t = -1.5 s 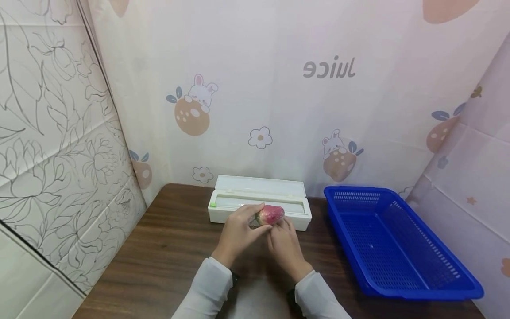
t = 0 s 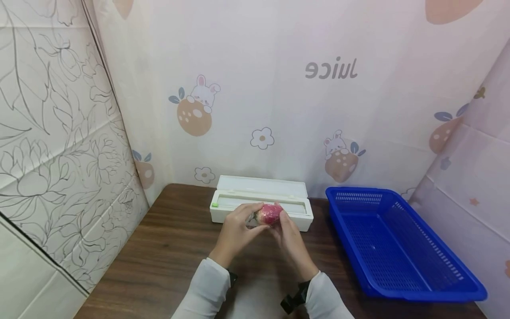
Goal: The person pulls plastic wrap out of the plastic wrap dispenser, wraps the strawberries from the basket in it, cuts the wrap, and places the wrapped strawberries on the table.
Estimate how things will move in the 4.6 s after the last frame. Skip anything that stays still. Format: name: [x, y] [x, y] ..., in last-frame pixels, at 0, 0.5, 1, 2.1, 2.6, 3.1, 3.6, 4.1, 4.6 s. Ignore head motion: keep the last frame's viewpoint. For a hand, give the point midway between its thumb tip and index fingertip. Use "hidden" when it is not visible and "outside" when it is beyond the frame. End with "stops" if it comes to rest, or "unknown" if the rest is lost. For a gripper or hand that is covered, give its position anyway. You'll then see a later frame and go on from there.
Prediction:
plastic-wrapped strawberry: [268, 215] [269, 217] [270, 219] [269, 220] [267, 222] [268, 226] [268, 226] [269, 221] [270, 219]
left hand: [274, 217] [275, 218] [276, 222] [276, 222] [272, 219] [275, 228] [273, 231] [262, 217] [262, 218]
right hand: [286, 208] [286, 212] [291, 209] [284, 214] [281, 218] [280, 221] [281, 221] [284, 218] [286, 216]

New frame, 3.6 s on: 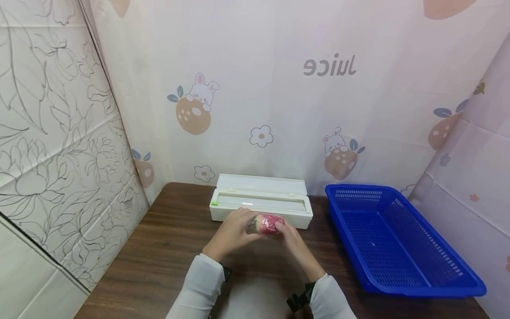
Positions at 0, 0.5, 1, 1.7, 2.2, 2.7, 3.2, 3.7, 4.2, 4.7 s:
left hand: [272, 229] [261, 215] [261, 216] [263, 220] [269, 222] stops

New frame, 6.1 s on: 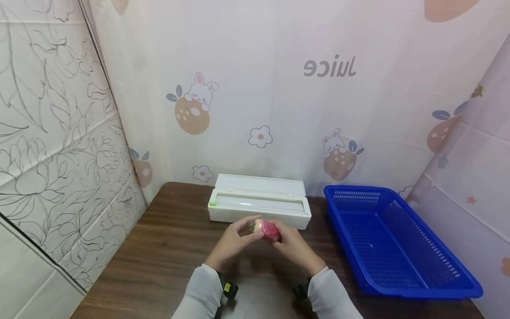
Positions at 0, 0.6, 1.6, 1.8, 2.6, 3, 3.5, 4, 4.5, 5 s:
plastic-wrapped strawberry: [265, 229] [263, 235] [258, 252] [258, 251] [256, 250] [256, 251] [258, 247] [258, 249] [258, 254] [259, 255]
left hand: [269, 226] [267, 233] [264, 251] [265, 252] [263, 250] [265, 254] stops
right hand: [275, 234] [273, 239] [269, 256] [269, 255] [267, 256] [268, 258] [266, 253] [268, 253] [270, 259] [270, 258]

